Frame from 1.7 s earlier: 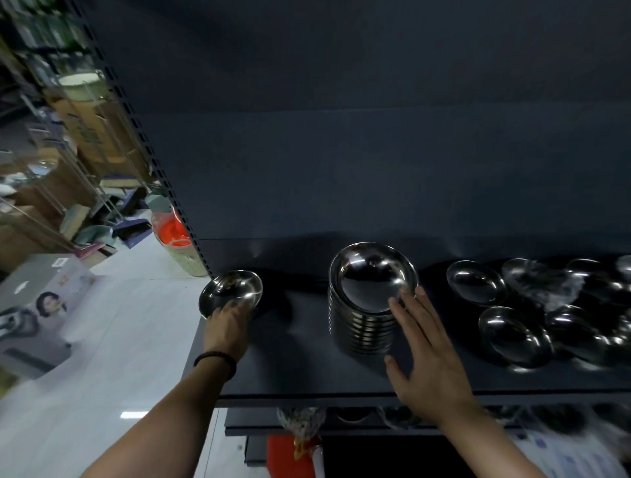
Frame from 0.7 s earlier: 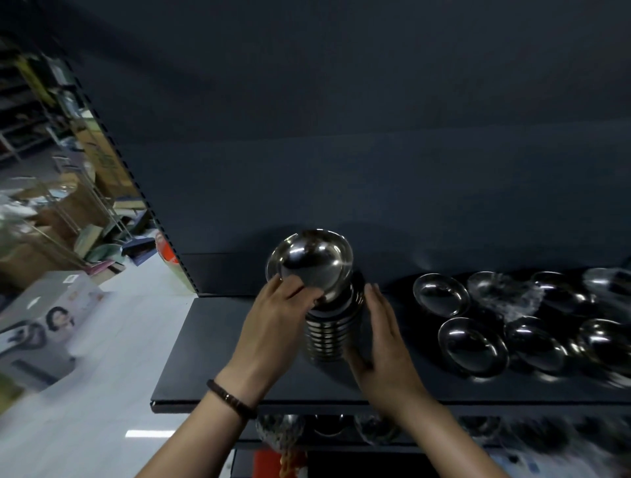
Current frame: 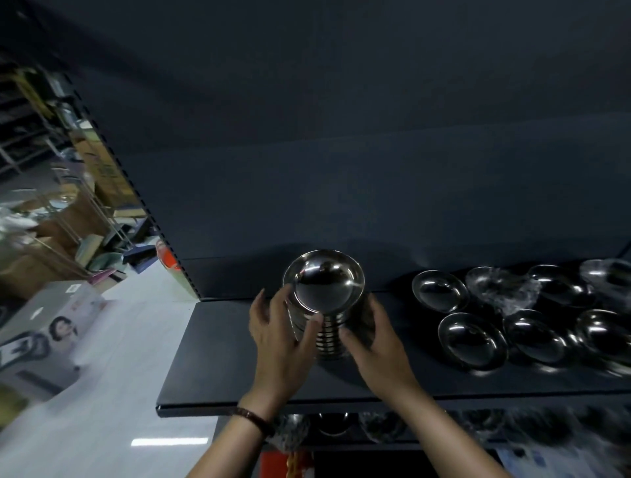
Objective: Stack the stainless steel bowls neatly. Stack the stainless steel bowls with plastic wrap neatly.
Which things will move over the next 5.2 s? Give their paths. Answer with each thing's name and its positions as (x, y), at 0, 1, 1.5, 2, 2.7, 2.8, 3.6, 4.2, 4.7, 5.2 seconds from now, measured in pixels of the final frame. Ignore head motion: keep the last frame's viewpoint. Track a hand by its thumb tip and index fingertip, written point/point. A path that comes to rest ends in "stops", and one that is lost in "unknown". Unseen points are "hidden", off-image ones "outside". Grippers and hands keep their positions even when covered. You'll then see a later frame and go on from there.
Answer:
stainless steel bowl: (323, 283) (302, 261) stops
tall stack of steel bowls: (324, 323) (305, 302) stops
stainless steel bowl: (472, 342) (472, 342) (472, 342) (471, 341) (443, 349) (441, 350) (441, 350) (447, 370) (445, 368) (449, 364)
stainless steel bowl: (537, 338) (537, 338) (537, 338) (537, 338) (537, 338) (537, 338) (504, 324) (443, 343) stops
left hand: (321, 319)/(294, 289) (273, 276)/(279, 276) (346, 350)/(327, 345) (463, 353)/(446, 355) (430, 359)/(423, 372) (430, 355)/(425, 372) (429, 363)/(429, 369) (425, 346)/(432, 366) (427, 357)/(427, 363) (472, 375)/(446, 370)
right hand: (341, 329)/(361, 294) (317, 282)/(324, 288) (403, 343)/(406, 328) (510, 386)/(511, 361) (492, 387)/(488, 368) (518, 377)/(518, 360) (519, 365)/(515, 361) (464, 378)/(461, 381) (476, 382)/(471, 368) (512, 345)/(511, 329)

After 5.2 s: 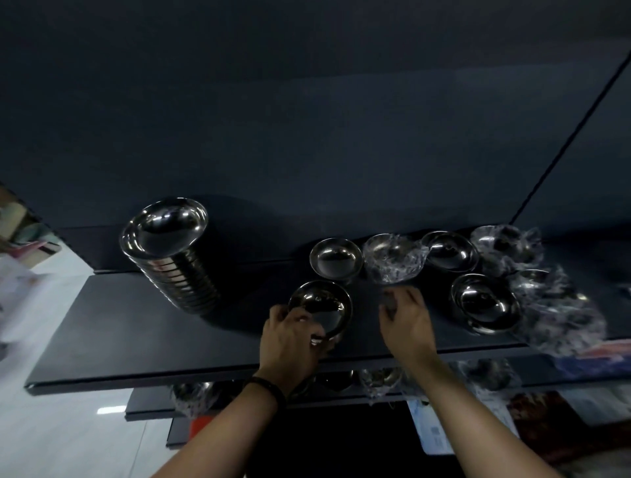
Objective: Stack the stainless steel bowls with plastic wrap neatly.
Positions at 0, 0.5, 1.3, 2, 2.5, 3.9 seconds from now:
stainless steel bowl: (325, 329) (327, 328) (323, 330) (313, 336) (311, 337) (316, 339)
stainless steel bowl: (320, 307) (319, 308) (322, 307) (317, 327) stops
steel bowl in plastic wrap: (393, 257) (391, 256) (379, 265) (323, 299) (320, 301) (323, 304)
stainless steel bowl: (335, 259) (335, 259) (335, 259) (335, 259) (335, 259) (375, 262)
left hand: (335, 340)/(320, 335) (329, 342)/(321, 335) (307, 320)/(310, 304) (298, 306)/(297, 292) (290, 311)/(299, 297) (306, 333)/(313, 320)
right hand: (384, 309)/(385, 294) (399, 284)/(401, 276) (389, 294)/(384, 284) (347, 344)/(331, 341) (340, 344)/(332, 345) (375, 295)/(382, 288)

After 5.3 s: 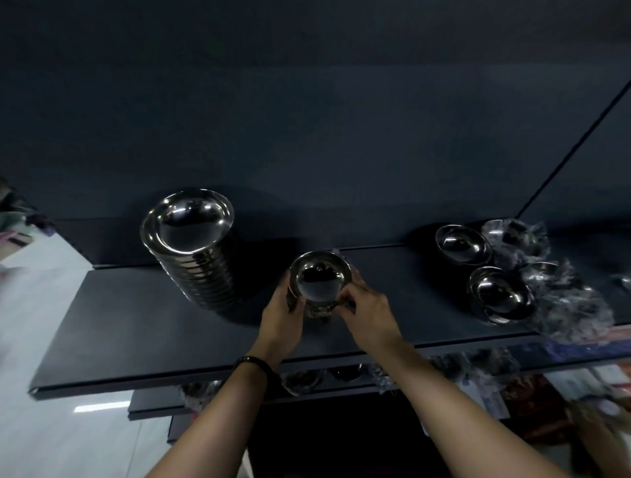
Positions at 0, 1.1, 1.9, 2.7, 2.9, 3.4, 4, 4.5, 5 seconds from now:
steel bowl in plastic wrap: (321, 296) (306, 284) stops
stainless steel bowl: (319, 278) (298, 270) stops
stainless steel bowl: (501, 294) (501, 294) (481, 294) (461, 295) (455, 293) (420, 298) (422, 309) (424, 294) (413, 291)
steel bowl in plastic wrap: (566, 303) (566, 303) (566, 303) (575, 292) (570, 286) (497, 270) (471, 279) (546, 284) (555, 290)
left hand: (303, 296)/(293, 267) (419, 339)/(422, 329) (489, 326)/(482, 303) (472, 321)/(460, 312) (464, 320)/(452, 311) (433, 325)/(420, 312) (425, 316)/(411, 300) (438, 319)/(427, 314) (436, 317)/(417, 310)
right hand: (334, 312)/(341, 307) (463, 323)/(468, 304) (523, 320)/(524, 303) (561, 313)/(556, 311) (564, 306)/(559, 304) (485, 301)/(491, 307) (458, 316)/(460, 321) (523, 311)/(518, 304) (523, 322)/(522, 309)

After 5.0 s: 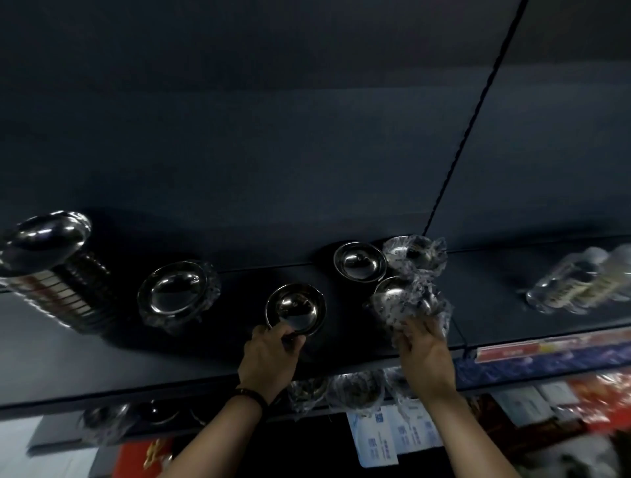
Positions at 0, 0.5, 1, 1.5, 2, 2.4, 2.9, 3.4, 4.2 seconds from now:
stainless steel bowl: (295, 310) (296, 307) (295, 308) (296, 319) (296, 320) (284, 317) (270, 314) (267, 313) (264, 315)
stainless steel bowl: (360, 262) (360, 261) (347, 262) (302, 290) (295, 300) (283, 297) (268, 295) stops
steel bowl in plastic wrap: (409, 306) (411, 314) (411, 314) (411, 314) (411, 314) (411, 314) (411, 314) (411, 314) (389, 307)
left hand: (306, 337)/(294, 330) (299, 327)/(292, 322) (283, 332)/(276, 323) (263, 311)/(267, 314) (272, 311)/(270, 315) (261, 309)/(263, 319) (246, 309)/(250, 320) (261, 323)/(243, 306) (367, 346)/(369, 315)
right hand: (403, 340)/(402, 327) (361, 293)/(357, 269) (360, 292)/(349, 273) (328, 328)/(311, 314) (316, 311)/(327, 299) (308, 307)/(308, 316) (291, 301)/(293, 320) (323, 306)/(322, 300) (392, 320)/(401, 315)

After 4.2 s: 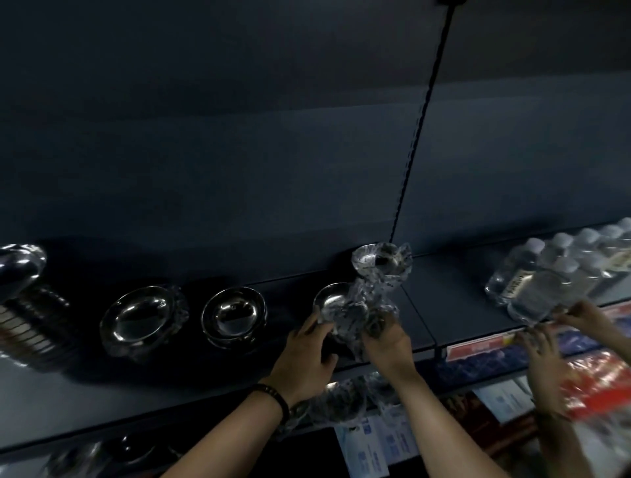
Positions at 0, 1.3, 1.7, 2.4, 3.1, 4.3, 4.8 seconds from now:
steel bowl in plastic wrap: (353, 313) (336, 320) (341, 325) (335, 320) (339, 322) (331, 338) (331, 336)
steel bowl in plastic wrap: (382, 264) (382, 264) (382, 264) (382, 264) (387, 265) (328, 301) (326, 300)
left hand: (336, 355)/(337, 323) (318, 331)/(312, 336) (308, 327)/(309, 339) (336, 354)/(333, 333) (337, 343)/(322, 332) (314, 326)/(304, 302) (314, 329)/(302, 303)
right hand: (361, 326)/(370, 321) (353, 325)/(361, 316) (354, 321)/(364, 312) (379, 295)/(389, 287) (400, 296)/(391, 293) (345, 336)/(342, 323) (350, 312)/(350, 317)

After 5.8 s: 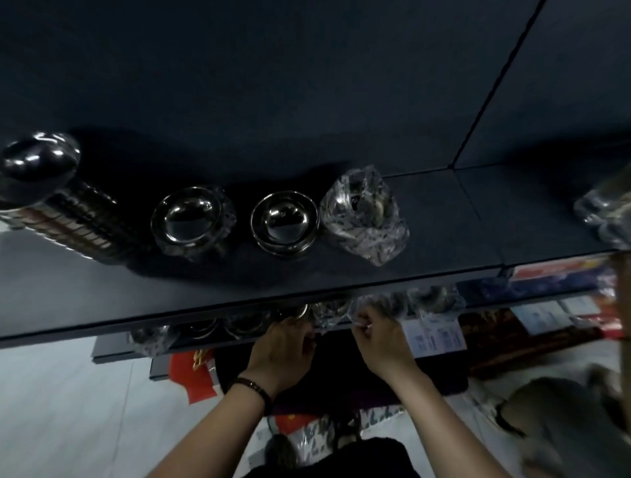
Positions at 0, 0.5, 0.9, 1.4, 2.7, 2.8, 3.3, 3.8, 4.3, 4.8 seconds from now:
steel bowl in plastic wrap: (434, 299) (434, 299) (434, 299) (434, 299) (434, 299) (434, 299) (430, 294) (436, 295) (384, 293) (380, 296)
left hand: (313, 341)/(311, 335) (291, 375)/(291, 371) (313, 378)/(314, 377) (333, 381)/(330, 373) (364, 388)/(363, 377) (373, 373)/(371, 363) (380, 325)/(380, 318) (379, 325)/(381, 322) (358, 325)/(356, 312) (368, 333)/(365, 315)
right hand: (355, 325)/(354, 321) (332, 374)/(342, 358) (330, 386)/(335, 373) (347, 390)/(348, 378) (377, 392)/(379, 373) (386, 372)/(389, 356) (425, 322)/(429, 309) (439, 326)/(436, 320) (401, 328)/(392, 322) (395, 322)/(385, 321)

